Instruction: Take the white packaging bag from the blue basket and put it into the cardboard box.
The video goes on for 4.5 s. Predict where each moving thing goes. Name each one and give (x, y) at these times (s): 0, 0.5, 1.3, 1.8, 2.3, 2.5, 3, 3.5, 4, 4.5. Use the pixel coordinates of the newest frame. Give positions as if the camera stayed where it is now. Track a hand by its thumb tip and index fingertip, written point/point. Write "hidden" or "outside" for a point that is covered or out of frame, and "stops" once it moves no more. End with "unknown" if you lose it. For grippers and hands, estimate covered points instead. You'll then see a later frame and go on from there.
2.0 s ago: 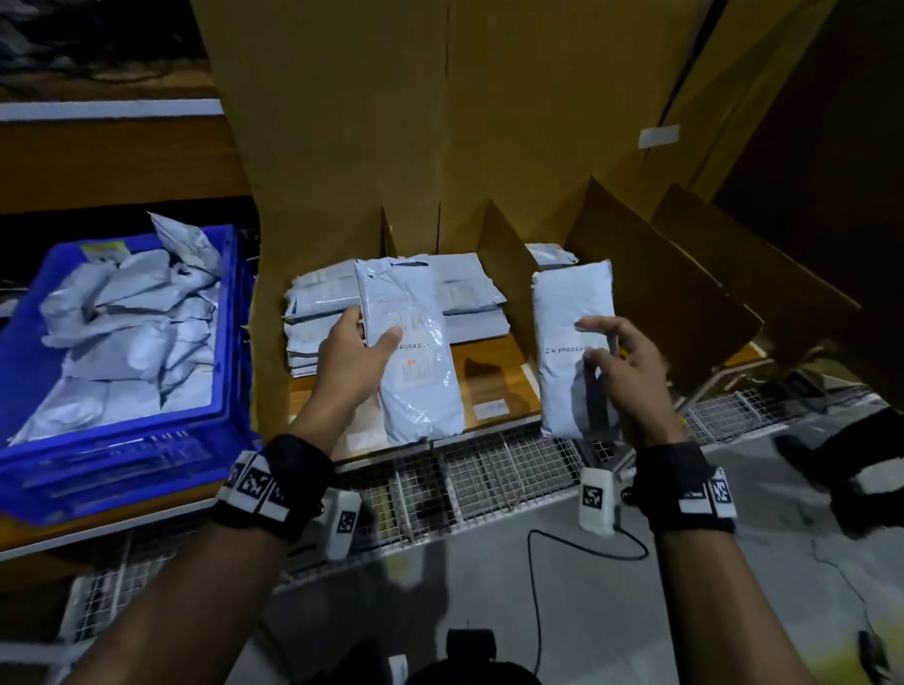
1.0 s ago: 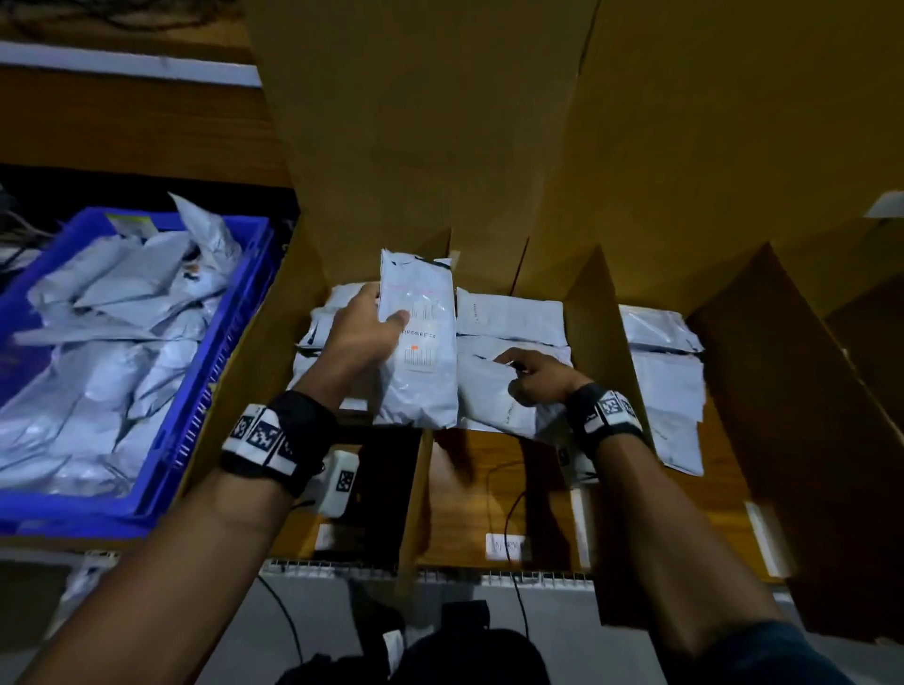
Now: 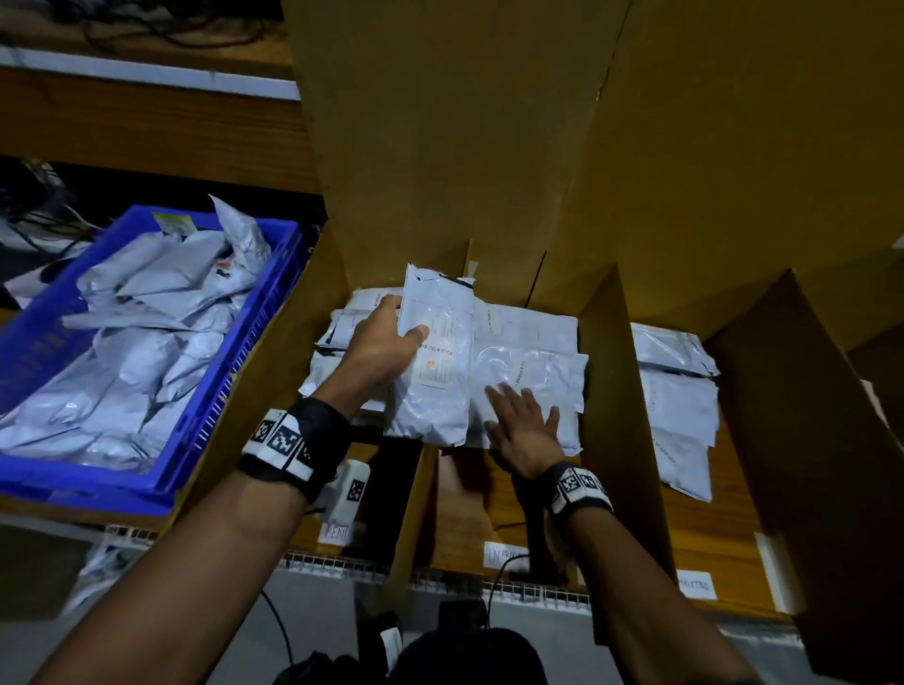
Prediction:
white packaging bag with label: (432, 356) (480, 319) (523, 310) (524, 316) (526, 330) stops
left hand: (426, 322)/(409, 302) (481, 310)/(465, 285) (458, 358)/(462, 299) (462, 351)/(462, 298) (461, 355)/(462, 298) (464, 351)/(460, 299) (387, 404)/(385, 374) (90, 472)/(101, 456) (67, 472)/(93, 460) (99, 382)/(82, 364)
right hand: (491, 417)/(491, 386) (458, 356)/(516, 276) (519, 349)/(527, 290) (506, 342)/(501, 315) (506, 381)/(502, 364) (504, 380)/(502, 357) (461, 393)/(454, 383) (188, 466)/(188, 454) (123, 442)/(160, 414) (148, 415)/(182, 378)

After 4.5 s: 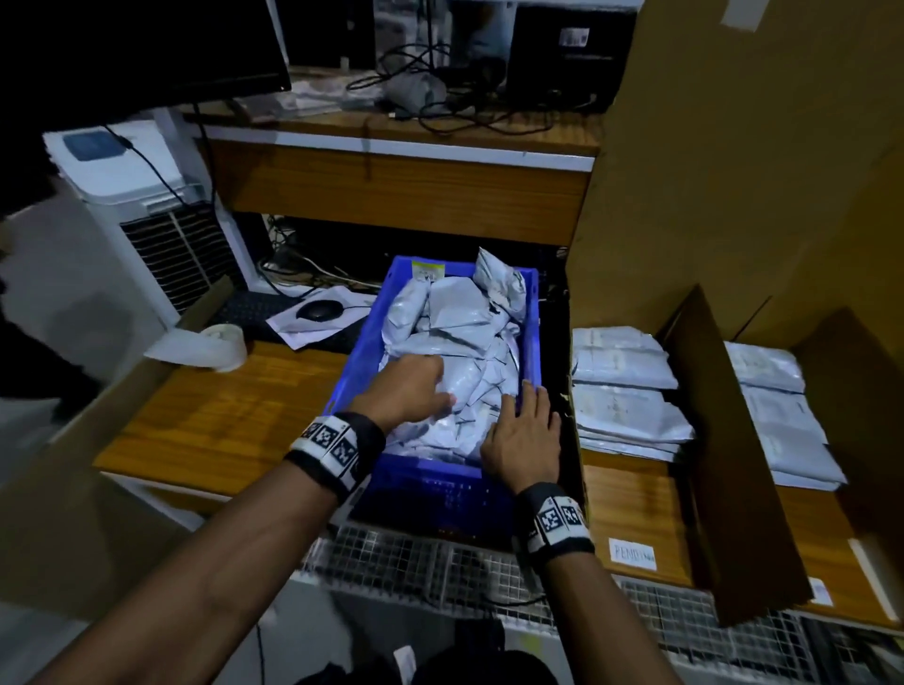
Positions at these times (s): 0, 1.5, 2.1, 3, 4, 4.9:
white bag with red writing: (449, 381) (437, 353) (446, 350) (484, 312) (446, 360) (496, 388)
left hand: (454, 398)/(433, 383) (452, 302)/(444, 295) (435, 284)/(443, 291) (388, 342)/(415, 325) (402, 295)/(411, 290) (424, 287)/(428, 291)
right hand: (496, 428)/(508, 398) (500, 404)/(508, 400) (428, 378)/(445, 351) (486, 336)/(487, 328) (417, 356)/(445, 326) (485, 356)/(492, 353)

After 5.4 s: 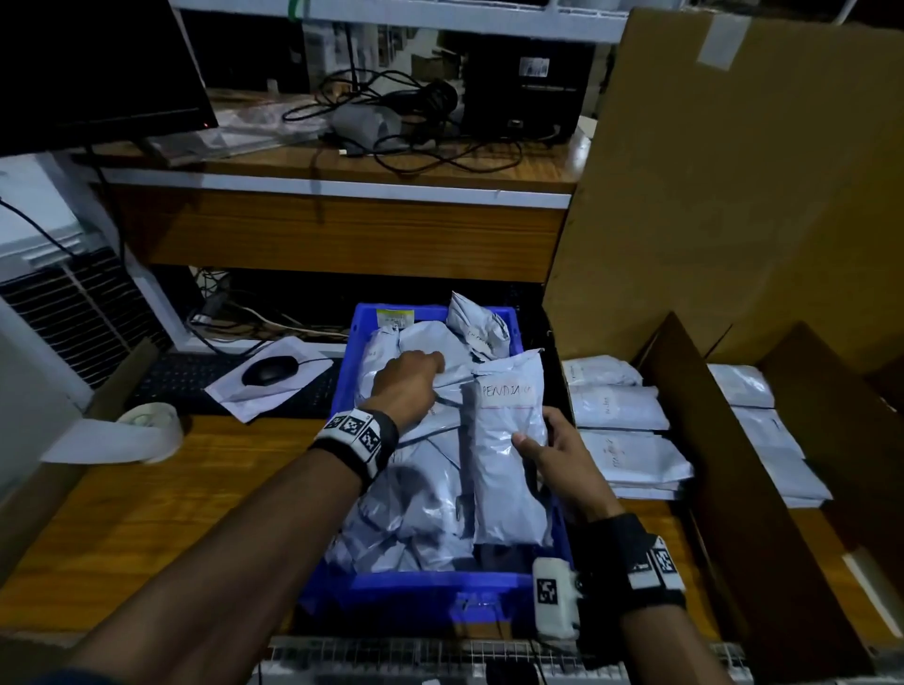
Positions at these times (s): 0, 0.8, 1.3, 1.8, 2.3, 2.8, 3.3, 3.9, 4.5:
white bag with red writing: (508, 449) (510, 417) (507, 428) (533, 400) (525, 400) (519, 451) (449, 494) (465, 492) (655, 628)
flat white packaging bag: (431, 353) (412, 361) (424, 369) (454, 360) (456, 338) (397, 345) (394, 359) (405, 354) (474, 468)
left hand: (419, 386)/(438, 372) (372, 301)/(384, 295) (395, 298)/(405, 288) (432, 314)/(409, 296) (411, 368)/(385, 344) (348, 295)/(351, 280) (366, 285)/(378, 278) (395, 349)/(400, 332) (472, 448)/(475, 432)
right hand: (516, 433)/(517, 418) (526, 397)/(527, 379) (530, 399)/(523, 370) (558, 370)/(533, 355) (550, 385)/(532, 364) (546, 413)/(535, 382) (486, 440)/(463, 394) (516, 450)/(497, 402) (706, 571)/(685, 534)

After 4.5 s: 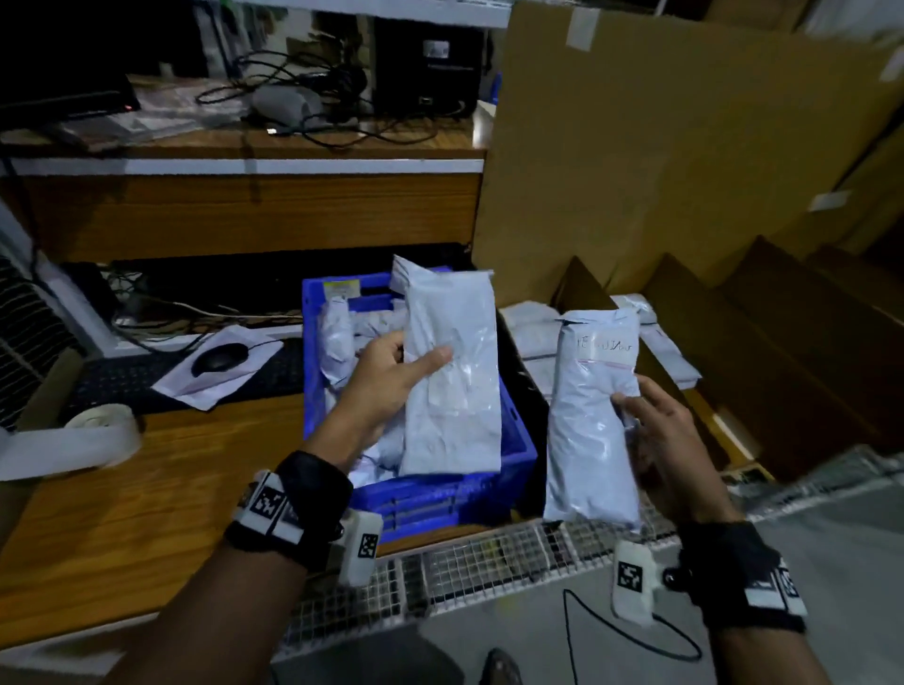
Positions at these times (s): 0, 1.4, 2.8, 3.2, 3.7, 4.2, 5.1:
white bag with red writing: (593, 419) (550, 362) (566, 371) stops
flat white packaging bag: (451, 370) (493, 341) (506, 319) (549, 304) (551, 281) (520, 299) (528, 308)
left hand: (448, 352)/(447, 342) (497, 314)/(475, 318) (506, 292)/(488, 291) (531, 278)/(523, 280) (484, 332)/(471, 304) (485, 333)/(482, 291) (483, 334)/(485, 299)
right hand: (620, 397)/(604, 379) (570, 355)/(547, 343) (572, 317)/(567, 303) (570, 302)/(567, 281) (573, 279)/(572, 273) (531, 281)/(529, 278) (515, 304)/(507, 294)

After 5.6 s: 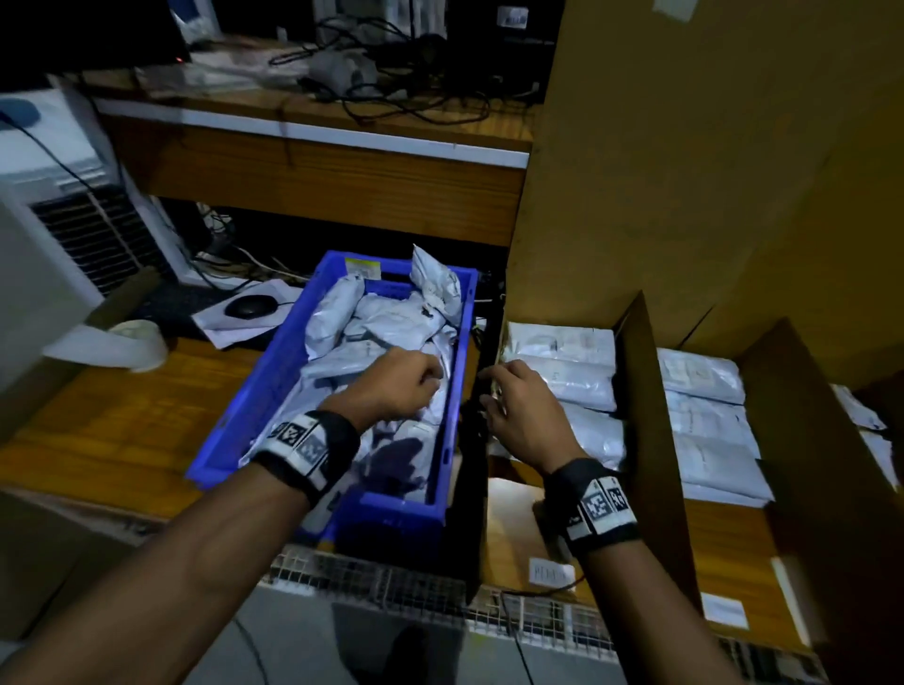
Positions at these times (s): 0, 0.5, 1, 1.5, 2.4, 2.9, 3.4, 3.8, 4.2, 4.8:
white bag with orange sticker: (403, 323) (403, 323) (397, 326) (378, 296) (392, 299) (428, 329) (439, 315) (449, 305) (407, 302) (400, 355)
left hand: (432, 377)/(431, 382) (364, 368)/(379, 332) (368, 324)/(378, 325) (340, 249)/(344, 251) (333, 249)/(333, 250) (345, 357)/(350, 346) (365, 350)/(387, 300) (368, 340)/(389, 281) (356, 288)/(368, 265) (371, 234)/(368, 260)
right hand: (485, 401)/(481, 385) (434, 420)/(449, 393) (460, 419)/(454, 390) (435, 425)/(452, 388) (425, 324)/(445, 316) (431, 311)/(419, 310) (444, 295)/(427, 287) (450, 293)/(452, 281) (384, 296)/(440, 235) (366, 347)/(372, 328)

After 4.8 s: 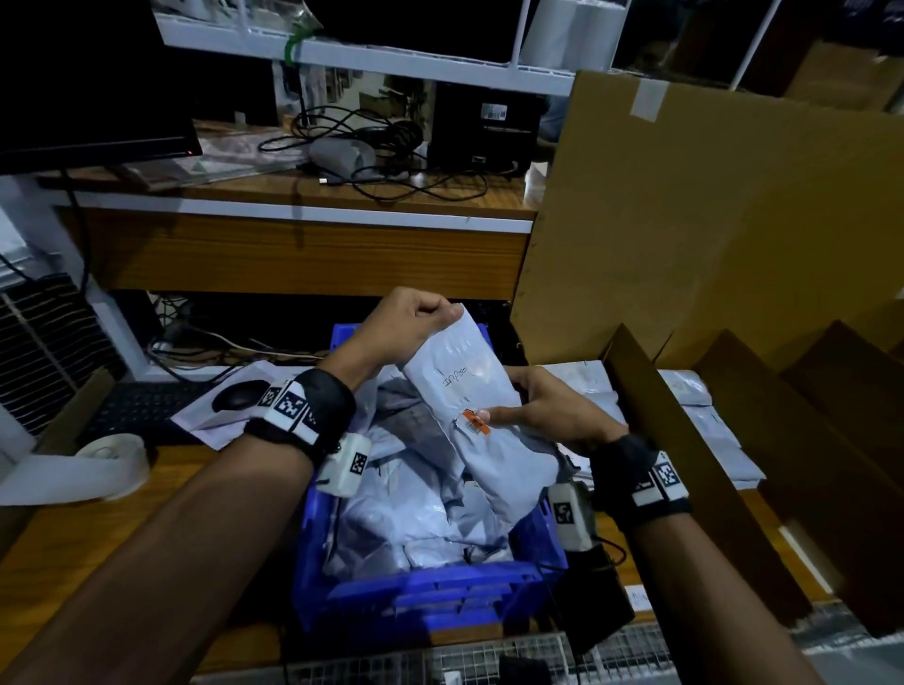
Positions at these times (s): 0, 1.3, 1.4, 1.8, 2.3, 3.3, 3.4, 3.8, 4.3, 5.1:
white bag with orange sticker: (480, 417) (538, 386) (542, 384) (528, 349) (493, 388) (513, 448) (515, 448) (567, 448) (739, 476) outside
crumpled white packaging bag: hidden (465, 365) (469, 364) (453, 356) (413, 383) (470, 424) (475, 427) (512, 437) (669, 462) outside
left hand: (460, 308)/(455, 332) (486, 366)/(458, 357) (479, 368)/(462, 360) (433, 364)/(443, 342) (405, 383)/(394, 354) (414, 434)/(432, 423) (415, 434)/(437, 424) (495, 391)/(485, 379) (664, 411)/(649, 412) outside/(863, 450)
right hand: (480, 416)/(471, 396) (537, 375)/(535, 364) (544, 375)/(540, 365) (535, 349)/(520, 334) (492, 385)/(477, 369) (544, 406)/(503, 403) (518, 436)/(512, 409) (559, 455)/(567, 406) (734, 499)/(736, 442) outside

